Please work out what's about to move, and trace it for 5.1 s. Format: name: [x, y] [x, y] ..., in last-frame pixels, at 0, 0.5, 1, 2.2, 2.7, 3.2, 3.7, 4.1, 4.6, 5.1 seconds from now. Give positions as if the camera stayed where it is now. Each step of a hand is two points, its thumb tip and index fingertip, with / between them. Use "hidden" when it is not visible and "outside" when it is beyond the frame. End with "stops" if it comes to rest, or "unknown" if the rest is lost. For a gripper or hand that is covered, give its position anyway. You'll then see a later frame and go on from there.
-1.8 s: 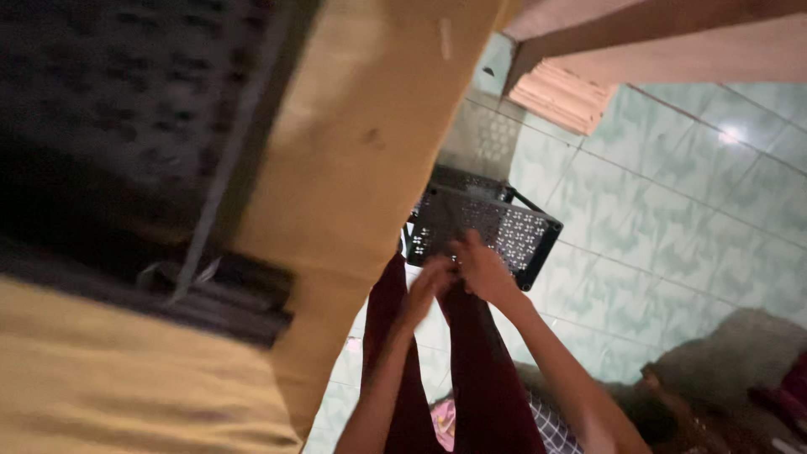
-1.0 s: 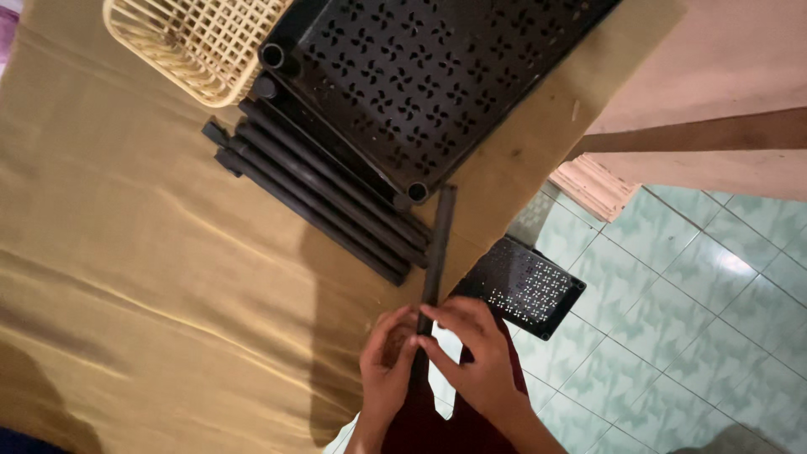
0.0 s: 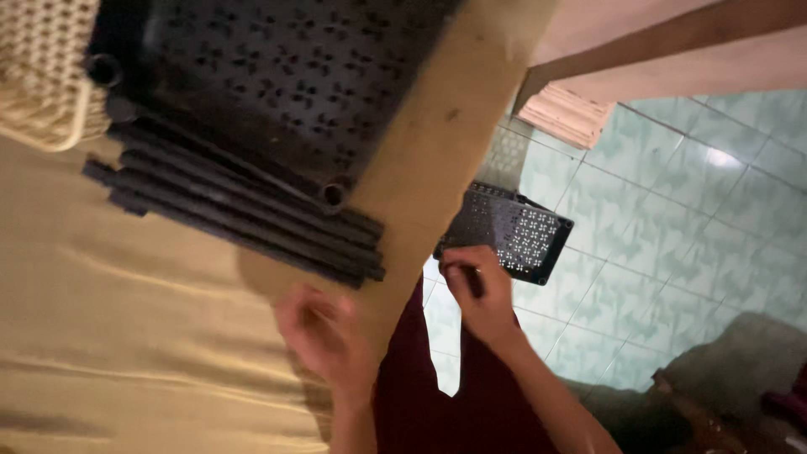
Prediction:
black perforated tray: [511, 235] [498, 251] [528, 252] [606, 327] [610, 331] [602, 336] [609, 297] [586, 304] [619, 310] [624, 297]
black perforated tray: hidden [488, 199] [504, 191] [553, 208] [559, 208] [536, 235] [520, 215] [516, 218] [572, 193] [564, 189]
black plastic tube: hidden hidden hidden [536, 217] [545, 217] [507, 245] [477, 270] [458, 287] [495, 320] [504, 319]
black plastic tube: hidden hidden hidden [510, 271] [506, 261] [518, 289] [531, 321] [547, 300] [568, 273] hidden
black plastic tube: hidden hidden hidden hidden hidden hidden [578, 248] [587, 240] [652, 206] [632, 213]
black plastic tube: hidden [546, 222] [569, 219] [634, 259] [642, 271] [624, 266] [613, 205] [602, 199] [587, 192] [524, 200]
left hand: [345, 295]/[305, 287] [459, 243]/[437, 216] [464, 251]/[457, 234] [580, 258]/[565, 269] [568, 253]/[556, 260] [538, 264]/[532, 274] [505, 275]/[493, 289] [472, 305]/[461, 314] [497, 275]/[498, 254] [551, 258]/[561, 252]
right hand: [451, 268]/[449, 256] [516, 275]/[523, 259] [476, 230]/[491, 203] [573, 306]/[584, 277] [581, 311]/[591, 281] [557, 305]/[562, 285] [679, 261]/[693, 251] [655, 225]/[640, 233] [614, 251]/[627, 244] [562, 277]/[568, 255]

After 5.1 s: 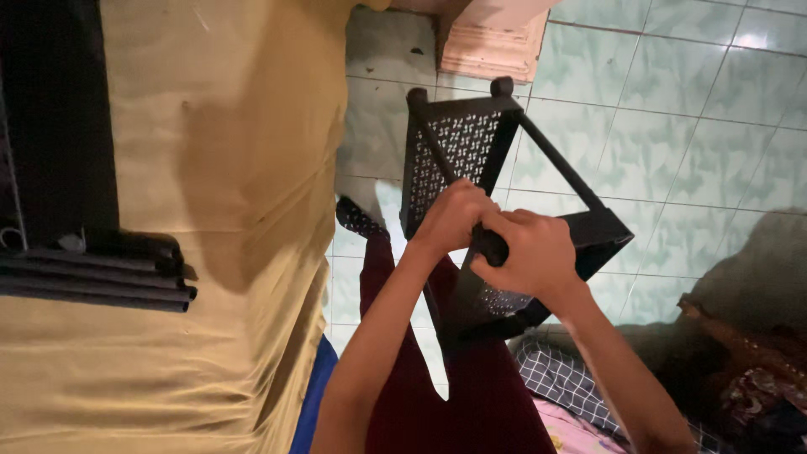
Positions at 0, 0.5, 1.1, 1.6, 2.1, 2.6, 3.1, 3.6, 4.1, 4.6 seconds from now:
black perforated tray: [530, 277] [547, 284] [549, 272] [555, 278] [576, 279] [551, 277] [526, 320] [180, 387] outside outside
black perforated tray: [456, 158] [472, 159] [437, 194] [405, 167] [426, 133] [456, 131] [426, 165] stops
black plastic tube: [431, 306] [441, 306] [444, 289] [476, 222] [498, 176] [531, 174] [494, 215] [439, 274] [353, 369] hidden
black plastic tube: hidden hidden hidden [495, 208] [514, 118] [525, 112] [508, 132] stops
black plastic tube: [559, 161] [576, 166] [509, 164] [442, 116] [412, 80] [407, 107] hidden hidden hidden hidden
black plastic tube: [444, 166] [463, 168] [419, 218] [388, 190] [410, 171] [416, 173] [375, 224] hidden hidden hidden
left hand: [487, 224]/[494, 217] [498, 223]/[495, 222] [441, 212]/[425, 222] [404, 182]/[395, 191] [431, 161]/[420, 169] [437, 157]/[433, 155] [399, 309]/[388, 257] [162, 439]/[147, 363] [13, 346]/outside [30, 317]/[35, 292]
right hand: [480, 254]/[484, 229] [495, 252]/[503, 231] [488, 247]/[507, 223] [652, 245]/[665, 247] [747, 326]/[711, 307] [721, 303]/[671, 296] [713, 253]/[647, 247] [551, 221]/[534, 171] outside outside

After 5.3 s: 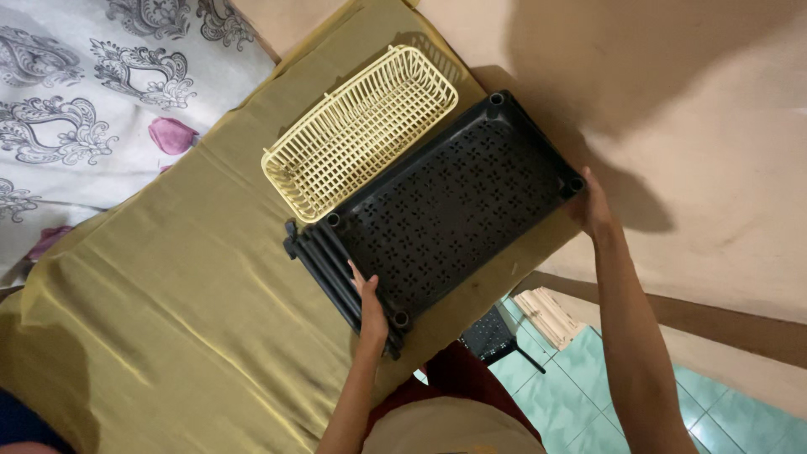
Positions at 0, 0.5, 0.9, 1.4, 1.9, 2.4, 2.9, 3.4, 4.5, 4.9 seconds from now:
black perforated tray: [454, 208] [500, 220] [528, 189] [538, 186] [523, 426] stops
black perforated tray: [489, 335] [489, 335] [489, 335] [489, 335] [489, 335] [489, 335] [489, 335] [489, 335] [489, 335] [495, 365]
stack of black perforated trays: [451, 214] [505, 236] [523, 209] [528, 202] [506, 418] stops
bundle of black tubes: [338, 280] [338, 280] [338, 280] [338, 280] [338, 280] [356, 272] [406, 221] [415, 210] [411, 253] [411, 253]
black plastic tube: [503, 407] [503, 407] [503, 407] [503, 407] [503, 407] [503, 407] [503, 407] [503, 407] [503, 407] [521, 441]
black plastic tube: [530, 359] [530, 359] [530, 359] [530, 359] [530, 359] [530, 359] [530, 359] [530, 359] [530, 359] [545, 403]
black plastic tube: [488, 352] [488, 352] [488, 352] [488, 352] [488, 352] [488, 352] [488, 352] [488, 352] [488, 352] [476, 363]
left hand: [374, 270]/[349, 258] [398, 243]/[386, 216] [452, 145]/[446, 129] [468, 130]/[454, 117] [336, 309]/[297, 297] [387, 301]/[340, 285] [435, 253]/[397, 234] [443, 239]/[399, 223] [465, 370]/[457, 340] [459, 354]/[462, 346]
right hand: [584, 167]/[555, 163] [648, 279]/[620, 256] [606, 323]/[590, 293] [581, 325]/[574, 303] [559, 330]/[549, 319] [388, 311]/[390, 275] [437, 262]/[438, 231] [455, 271]/[456, 240] [502, 436]/[514, 438] [524, 436]/[521, 430]

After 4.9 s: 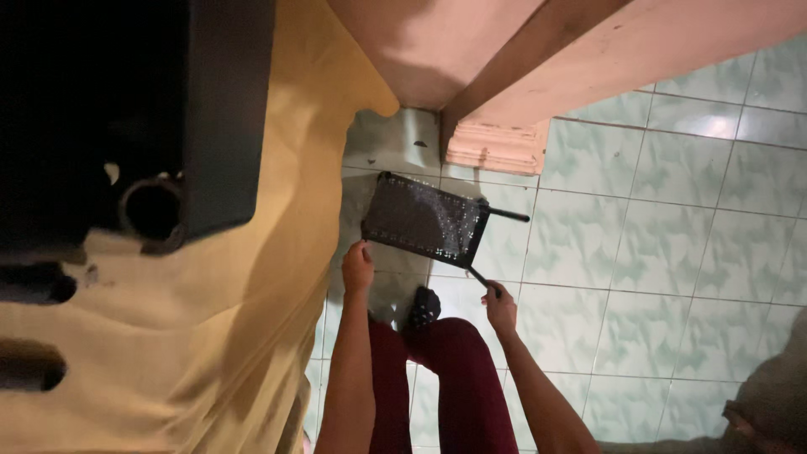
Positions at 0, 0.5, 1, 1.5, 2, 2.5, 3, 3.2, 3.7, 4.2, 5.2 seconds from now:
black perforated tray: [425, 219] [445, 247] outside outside outside outside [125, 366] [132, 372] outside outside [146, 363]
black plastic tube: [485, 282] [548, 293] outside outside outside outside outside outside outside outside outside
black plastic tube: [508, 214] [547, 190] [717, 342] hidden outside outside [263, 137] [210, 118] [181, 191] [59, 186] [114, 96]
black plastic tube: [366, 181] [356, 184] outside hidden outside outside outside outside outside outside outside
black plastic tube: [364, 250] [352, 276] outside outside outside outside outside outside outside outside outside
left hand: [367, 243]/[367, 231] [367, 273]/[356, 263] outside unknown
right hand: [485, 275]/[483, 268] [560, 286]/[556, 287] outside unknown

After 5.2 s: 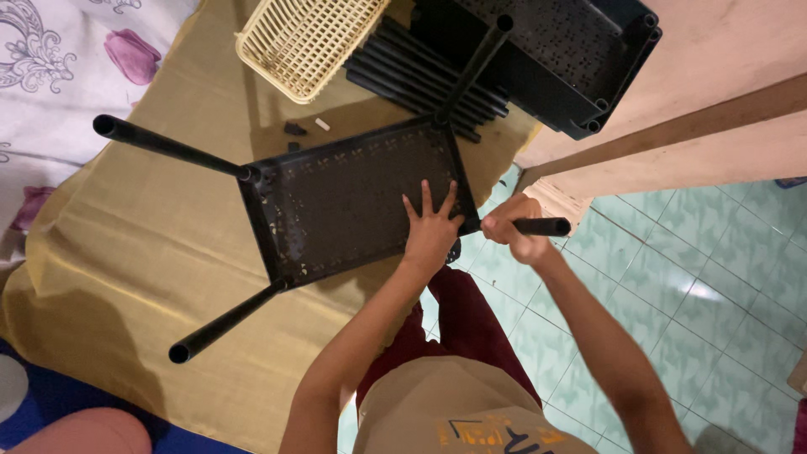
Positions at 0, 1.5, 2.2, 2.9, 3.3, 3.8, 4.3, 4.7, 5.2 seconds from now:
black perforated tray: [358, 202] [363, 202] [359, 198] [359, 208] [354, 219] [359, 224] [364, 229] [363, 227] [358, 236]
black plastic tube: [523, 227] [528, 222] [502, 131] [426, 64] hidden hidden hidden hidden hidden
black plastic tube: [474, 68] [474, 69] [464, 63] [470, 80] [465, 93] [473, 92] [483, 113] [487, 110] [510, 6]
black plastic tube: [173, 149] [182, 147] [185, 144] [183, 169] [179, 180] [185, 188] [195, 209] [193, 205] [182, 222]
black plastic tube: [227, 322] [238, 316] [241, 306] [239, 333] [229, 348] [225, 357] [244, 372] [243, 367] [237, 383]
left hand: [447, 233]/[455, 224] [451, 227]/[458, 220] [440, 226]/[453, 214] [449, 257]/[440, 236] [436, 162]/[417, 120] [439, 162]/[426, 130] [440, 158]/[429, 128] [440, 160]/[428, 128] [435, 164]/[419, 130]
right hand: [490, 217]/[514, 237] [490, 208]/[496, 228] [499, 129]/[498, 121] [460, 82]/[445, 69] [436, 105]/[442, 102] [432, 95]/[462, 121] [449, 93]/[460, 128] [448, 128]/[458, 133] [463, 56]/[475, 67]

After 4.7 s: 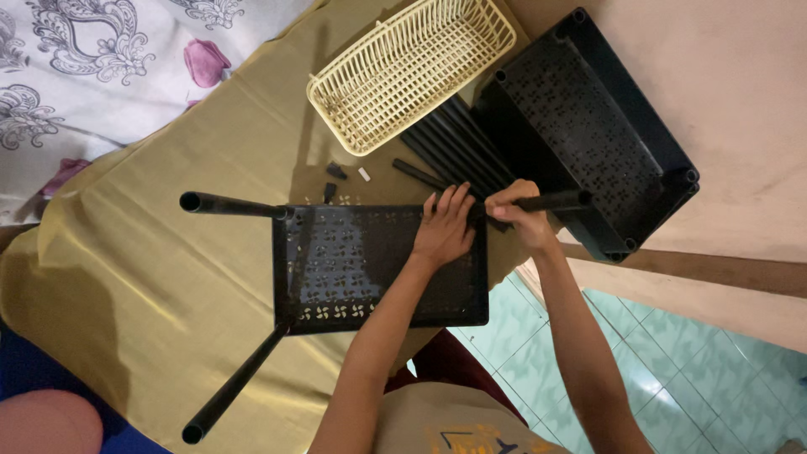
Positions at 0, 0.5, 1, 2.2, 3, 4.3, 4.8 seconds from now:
black perforated tray: [381, 267] [374, 275] [379, 260] [396, 263] [400, 271] [391, 277] [395, 279]
black plastic tube: [536, 203] [587, 133] [471, 156] hidden hidden hidden hidden
black plastic tube: [233, 207] [219, 220] [234, 190] [287, 212] [293, 210] [452, 155] hidden
black plastic tube: [237, 381] [227, 396] [236, 366] [289, 369] [285, 374] [275, 394] [259, 374]
left hand: [472, 227]/[469, 196] [466, 229]/[461, 196] [459, 244]/[459, 228] [317, 226]/[291, 217] [311, 226]/[281, 215] [371, 312]/[370, 298] [357, 347]/[342, 322]
right hand: [497, 208]/[503, 214] [536, 159]/[541, 169] [468, 166]/[468, 149] [238, 195]/[277, 219] [244, 217]/[263, 222] [453, 180]/[458, 159] [429, 228]/[428, 216]

